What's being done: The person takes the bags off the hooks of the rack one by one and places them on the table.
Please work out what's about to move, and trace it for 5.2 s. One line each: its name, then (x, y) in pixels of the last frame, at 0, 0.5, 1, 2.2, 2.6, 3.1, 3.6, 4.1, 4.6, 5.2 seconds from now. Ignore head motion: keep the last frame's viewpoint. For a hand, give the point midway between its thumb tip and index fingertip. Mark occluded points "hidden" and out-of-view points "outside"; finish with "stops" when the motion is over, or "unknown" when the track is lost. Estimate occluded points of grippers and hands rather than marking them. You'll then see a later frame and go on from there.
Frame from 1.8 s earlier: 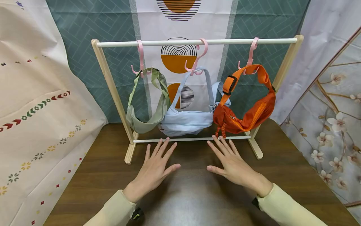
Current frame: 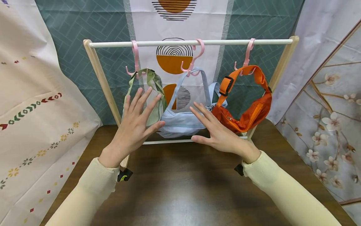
sage green shoulder bag: (155, 116) (155, 116) (155, 116) (155, 116) (155, 116) (155, 116) (155, 116) (155, 116) (146, 124) (145, 121)
left hand: (160, 109) (150, 82) (147, 62) (143, 47) (142, 47) (138, 46) stops
right hand: (189, 122) (187, 116) (186, 114) (179, 104) (177, 93) (165, 85) (159, 77) (156, 70) (151, 73) (150, 67)

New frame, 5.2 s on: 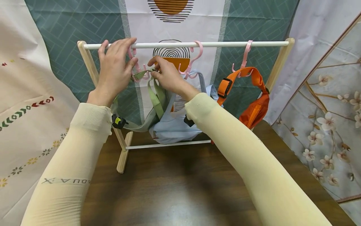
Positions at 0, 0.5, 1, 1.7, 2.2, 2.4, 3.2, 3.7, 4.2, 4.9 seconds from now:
sage green shoulder bag: (143, 124) (144, 118) (143, 121) (144, 122) (142, 124) (142, 124) (123, 123) (112, 121) (106, 120) (101, 133)
left hand: (135, 47) (135, 47) (134, 46) (117, 74) (117, 109) (118, 112) (83, 89) (65, 79) (54, 72) (48, 88)
right hand: (147, 69) (142, 61) (140, 64) (141, 62) (143, 60) (145, 62) (143, 72) (149, 79) (147, 79) (150, 96)

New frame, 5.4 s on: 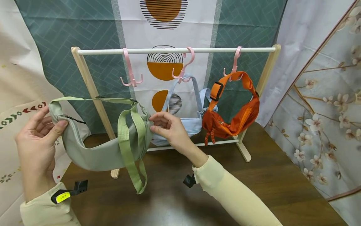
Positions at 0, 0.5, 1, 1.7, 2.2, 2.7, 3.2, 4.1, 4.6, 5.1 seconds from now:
sage green shoulder bag: (102, 154) (128, 151) (132, 148) (122, 168) (122, 171) (117, 172) (121, 173) stops
left hand: (57, 115) (76, 126) (74, 133) (91, 148) (92, 153) (91, 156) (90, 154) (84, 126) (97, 120) (121, 119)
right hand: (148, 125) (156, 141) (150, 150) (148, 161) (148, 165) (146, 169) (148, 168) (174, 138) (190, 129) (198, 124)

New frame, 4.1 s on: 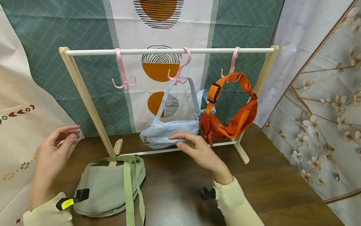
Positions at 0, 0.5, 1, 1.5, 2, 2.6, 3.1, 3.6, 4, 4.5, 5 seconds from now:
left hand: (74, 131) (89, 125) (114, 123) (138, 101) (161, 73) (181, 54) (188, 51) stops
right hand: (171, 142) (187, 132) (195, 127) (200, 121) (199, 107) (197, 91) (192, 85) (188, 83) (193, 78) (188, 84) (184, 74)

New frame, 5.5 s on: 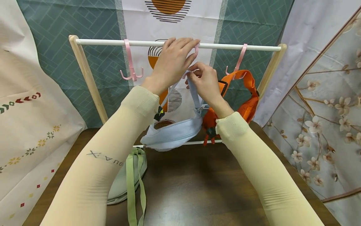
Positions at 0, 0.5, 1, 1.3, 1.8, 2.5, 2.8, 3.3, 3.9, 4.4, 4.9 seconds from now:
light blue shoulder bag: (175, 134) (177, 143) (173, 138) (174, 142) (157, 138) (153, 144) (154, 141) (163, 140) (178, 140) (182, 143) (185, 147)
left hand: (197, 47) (178, 58) (158, 115) (152, 146) (131, 126) (120, 120) (120, 118) (128, 121) (145, 126) (150, 134) (154, 133)
right hand: (186, 71) (181, 74) (183, 72) (185, 73) (193, 81) (195, 109) (195, 129) (188, 140) (200, 135) (204, 135) (207, 134)

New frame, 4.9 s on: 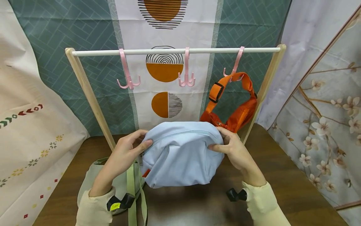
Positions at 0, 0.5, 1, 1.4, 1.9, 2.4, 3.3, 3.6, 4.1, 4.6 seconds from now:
light blue shoulder bag: (182, 154) (182, 154) (181, 157) (181, 160) (181, 163) (182, 165) stops
left hand: (151, 141) (152, 139) (154, 142) (155, 147) (156, 152) (156, 155) (157, 161) stops
right hand: (206, 139) (205, 136) (201, 138) (200, 141) (198, 146) (202, 153) (202, 158) stops

